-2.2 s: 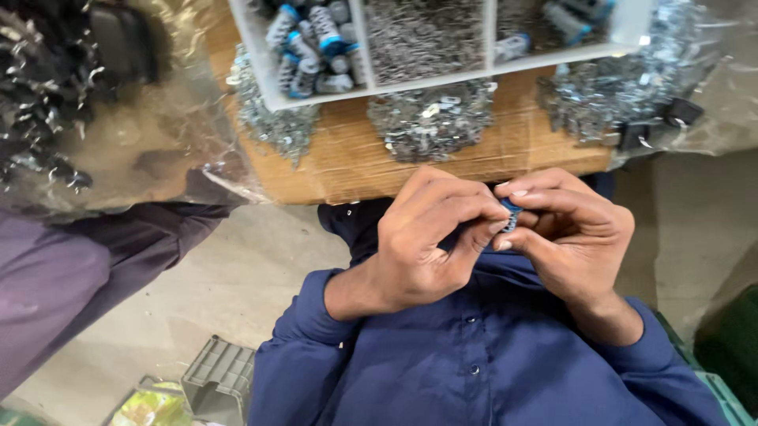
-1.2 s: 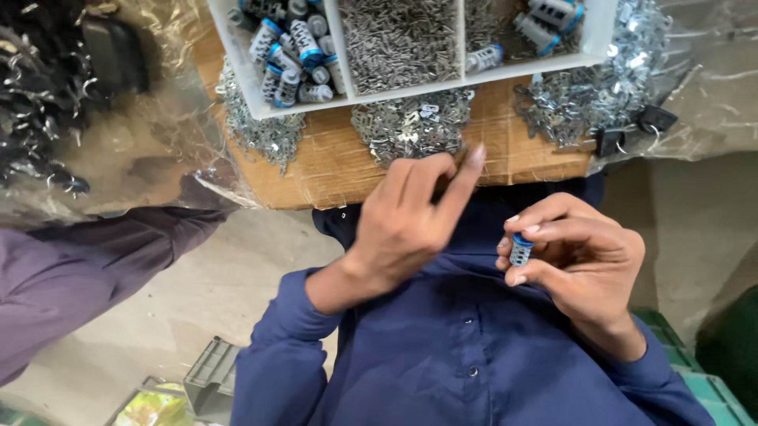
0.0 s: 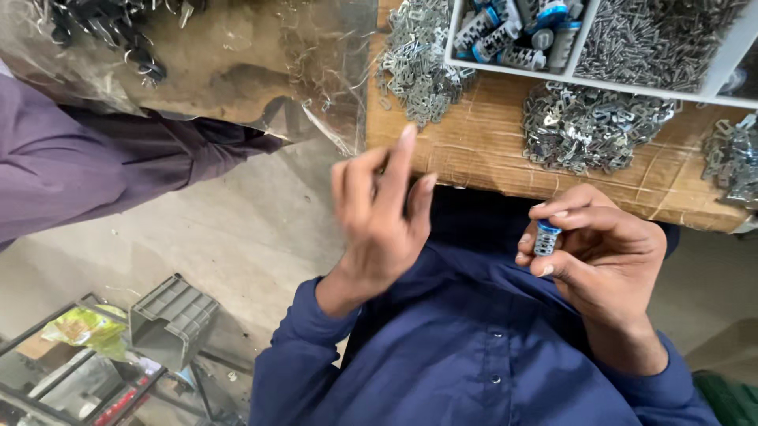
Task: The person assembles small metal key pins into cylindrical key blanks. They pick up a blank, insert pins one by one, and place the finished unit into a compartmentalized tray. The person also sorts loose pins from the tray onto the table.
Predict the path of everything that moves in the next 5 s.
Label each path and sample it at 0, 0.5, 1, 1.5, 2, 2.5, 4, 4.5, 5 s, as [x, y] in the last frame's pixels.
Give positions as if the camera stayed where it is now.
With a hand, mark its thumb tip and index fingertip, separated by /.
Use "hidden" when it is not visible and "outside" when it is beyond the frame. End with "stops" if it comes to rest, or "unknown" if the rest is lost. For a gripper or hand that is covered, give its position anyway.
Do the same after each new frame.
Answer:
grey lock cylinder with blue cap: [546, 238] [558, 232] [555, 222] [516, 251] [544, 235] [507, 261] [562, 236] [529, 269] [585, 247]
left hand: [447, 183]/[433, 150] [461, 186]/[466, 161] [526, 228]/[530, 222] [507, 244]/[507, 226] [465, 199]/[472, 189] [491, 268]/[513, 248] [548, 248]/[564, 244] [516, 270]/[530, 257] [502, 209]/[528, 209]
right hand: [535, 259]/[555, 223] [545, 249]/[568, 214] [551, 243]/[574, 205] [519, 263]/[532, 233] [538, 249]/[558, 217] [507, 274]/[515, 244] [555, 257]/[574, 224] [518, 284]/[528, 250] [571, 258]/[595, 228]

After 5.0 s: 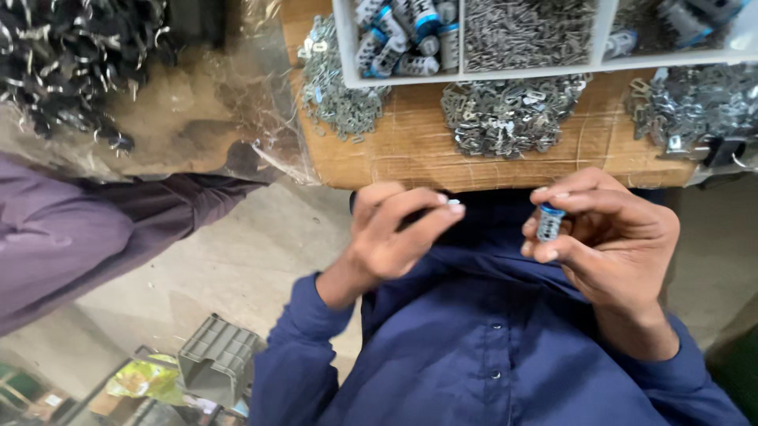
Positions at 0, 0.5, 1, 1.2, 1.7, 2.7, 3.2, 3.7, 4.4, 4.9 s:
grey lock cylinder with blue cap: [548, 222] [534, 226] [595, 233] [596, 258] outside [565, 139] [618, 190] hidden hidden hidden
black-headed keys on a ring: [732, 151] [732, 151] [732, 151] [732, 151] [732, 151] [499, 157] [593, 200] hidden hidden hidden
small flat metal wafer pin: [455, 205] [541, 242] hidden hidden hidden hidden hidden hidden hidden hidden
left hand: [455, 203]/[471, 200] [506, 245]/[541, 239] [605, 246]/[638, 241] [578, 269]/[621, 255] [738, 159]/outside [530, 180]/[515, 163] [656, 262]/[674, 241] outside outside outside
right hand: [538, 236]/[553, 202] [528, 245]/[547, 207] [580, 259]/[611, 218] [585, 281]/[608, 245] outside [588, 141]/[583, 123] [618, 188]/[628, 156] outside outside outside

